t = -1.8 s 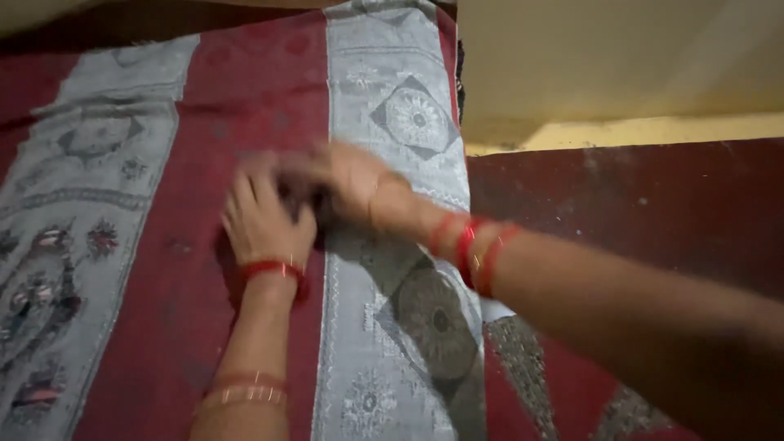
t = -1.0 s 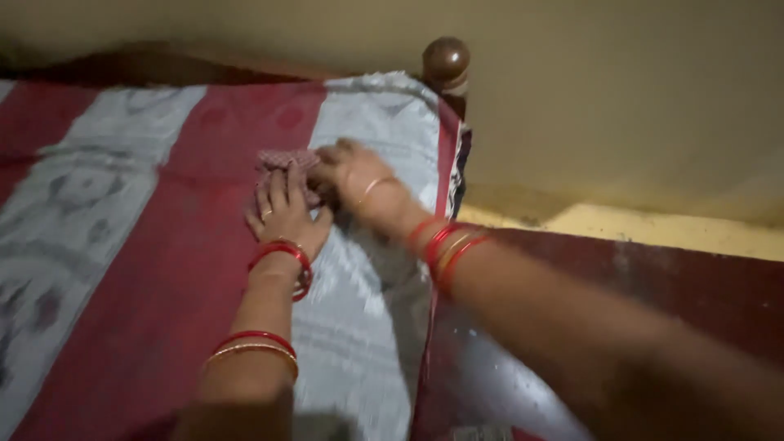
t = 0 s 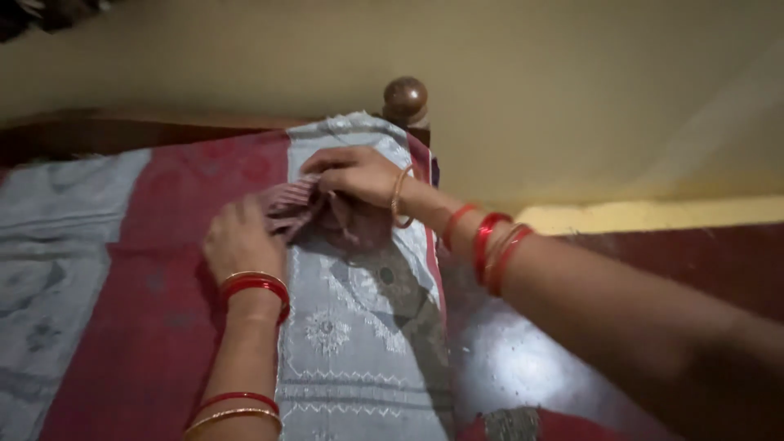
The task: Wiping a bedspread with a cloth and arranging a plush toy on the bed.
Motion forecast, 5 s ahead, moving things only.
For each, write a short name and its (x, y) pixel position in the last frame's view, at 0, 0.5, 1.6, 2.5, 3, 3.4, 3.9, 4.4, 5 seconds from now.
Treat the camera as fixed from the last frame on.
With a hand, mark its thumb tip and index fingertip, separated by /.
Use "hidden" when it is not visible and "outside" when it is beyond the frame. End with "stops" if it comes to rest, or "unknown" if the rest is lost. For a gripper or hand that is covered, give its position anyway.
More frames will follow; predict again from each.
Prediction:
red checkered cloth: (306, 206) (270, 229) (305, 207) (311, 153) (373, 315) outside outside outside outside
left hand: (279, 236)/(260, 205) (348, 230)/(328, 184) (331, 260)/(269, 201) (306, 257)/(269, 231) (357, 362)/(321, 317) outside outside outside outside
right hand: (323, 183)/(306, 173) (361, 182)/(363, 153) (344, 225)/(317, 203) (313, 176)/(314, 158) (398, 346)/(367, 331) outside outside outside outside

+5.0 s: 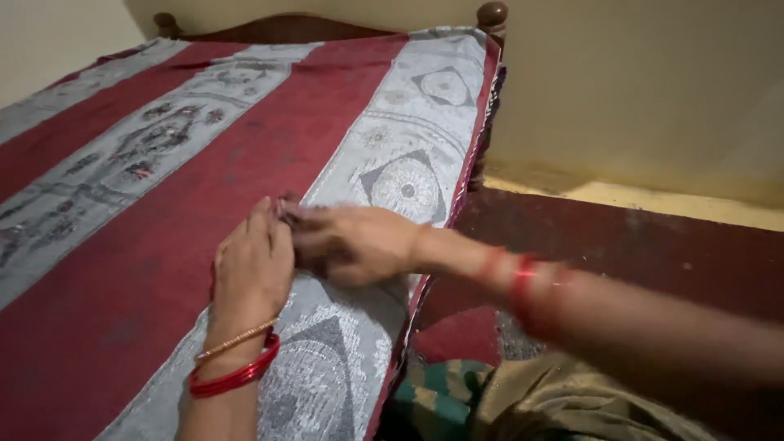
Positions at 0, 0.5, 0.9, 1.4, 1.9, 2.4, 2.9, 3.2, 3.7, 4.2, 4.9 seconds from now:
red checkered cloth: (296, 227) (271, 196) (280, 195) (333, 210) (266, 173) (299, 160) (256, 88) (238, 68) (237, 58) (279, 38) (246, 30)
left hand: (278, 223)/(262, 201) (251, 211)/(242, 195) (235, 209)/(240, 200) (312, 234)/(301, 201) (269, 235)/(255, 201) (273, 188)/(251, 151) (259, 123)/(228, 108) (239, 97)/(217, 86) (238, 89)/(225, 81) (243, 85)/(232, 75) (237, 80)/(220, 69)
right hand: (336, 272)/(298, 258) (280, 238)/(257, 215) (285, 215)/(260, 200) (332, 222)/(312, 221) (274, 223)/(263, 216) (301, 159)/(281, 152) (285, 105)/(251, 104) (258, 84)/(230, 76) (253, 74)/(237, 66) (284, 54)/(269, 44) (253, 40)/(236, 31)

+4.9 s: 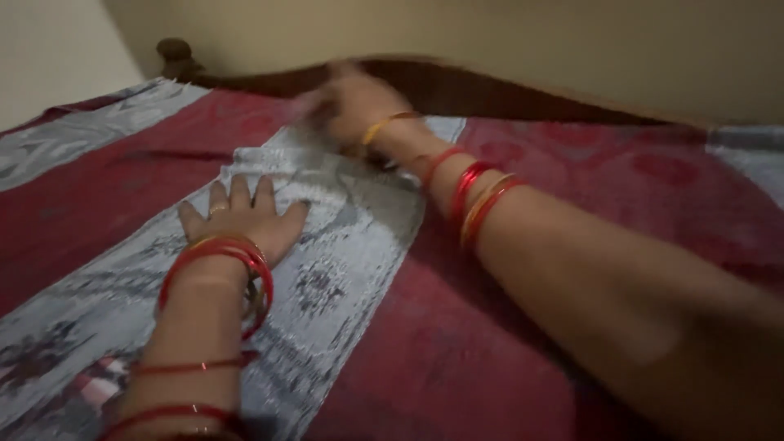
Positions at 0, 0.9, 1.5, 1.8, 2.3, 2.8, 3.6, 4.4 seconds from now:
red checkered cloth: (323, 110) (274, 143) (390, 166) (414, 175) (586, 319) (735, 331) outside outside
left hand: (295, 207)/(262, 176) (234, 199)/(200, 179) (345, 211)/(322, 182) (445, 223)/(401, 188) (625, 386)/(518, 324) outside/(557, 409) outside unknown
right hand: (335, 131)/(303, 110) (280, 162)/(267, 139) (451, 185)/(419, 179) (451, 181)/(411, 154) (642, 291)/(577, 272) (777, 353)/(722, 330) outside outside

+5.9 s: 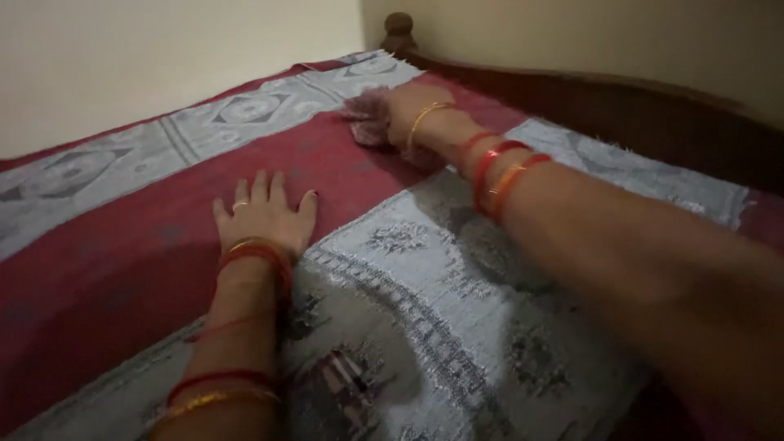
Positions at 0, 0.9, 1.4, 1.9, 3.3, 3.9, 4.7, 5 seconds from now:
red checkered cloth: (371, 119) (429, 165) (451, 220) (436, 415) outside outside hidden hidden
left hand: (311, 196)/(274, 169) (405, 227)/(376, 185) (430, 311)/(395, 249) outside/(395, 431) unknown
right hand: (353, 143)/(334, 114) (484, 171)/(455, 152) (507, 290)/(460, 256) outside unknown

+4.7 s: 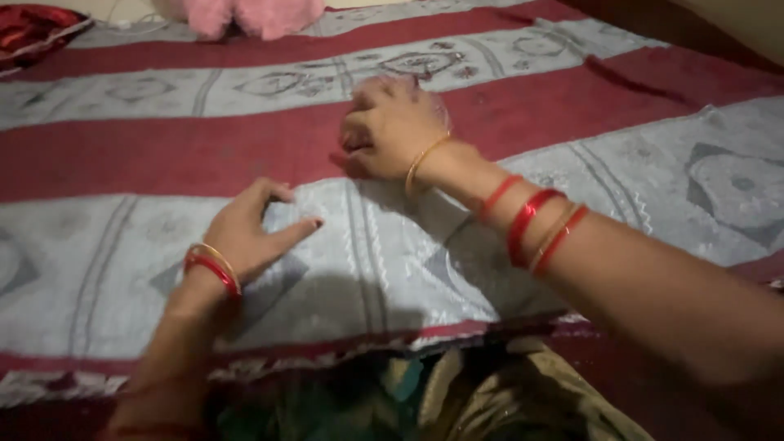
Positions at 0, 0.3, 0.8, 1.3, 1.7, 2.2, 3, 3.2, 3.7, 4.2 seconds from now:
red checkered cloth: (386, 104) (403, 120) stops
red and grey striped bedspread: (343, 159) (358, 164) (364, 179) (380, 189) (416, 174) (446, 161) (564, 147) (560, 131) (606, 129) (616, 131)
left hand: (312, 222)/(290, 199) (310, 214)/(291, 209) (313, 265)/(294, 254) (357, 299)/(340, 263) (365, 215)/(350, 209) (464, 203)/(463, 174) (605, 261)/(587, 252) (631, 201)/(654, 156) (717, 224)/(732, 188) (736, 200)/(762, 138)
right hand: (352, 145)/(343, 125) (329, 201)/(328, 199) (329, 251)/(325, 243) (377, 267)/(373, 252) (459, 282)/(440, 230) (489, 242)/(481, 205) (650, 278)/(638, 270) (669, 212)/(675, 175) (756, 181)/(762, 153) (782, 166)/outside

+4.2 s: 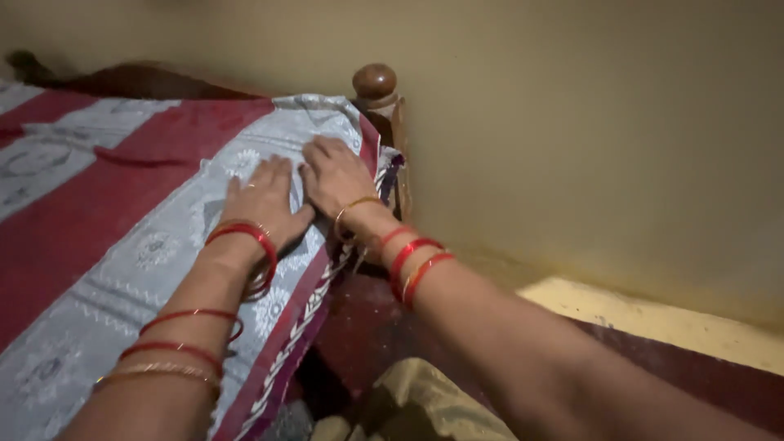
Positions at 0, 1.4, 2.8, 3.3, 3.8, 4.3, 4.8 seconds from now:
red and grey striped bedspread: (153, 227) (10, 294) (10, 294) (10, 294) outside outside outside
left hand: (301, 209)/(277, 157) (186, 315)/(121, 253) outside unknown
right hand: (299, 171)/(299, 148) (194, 238)/(203, 207) unknown

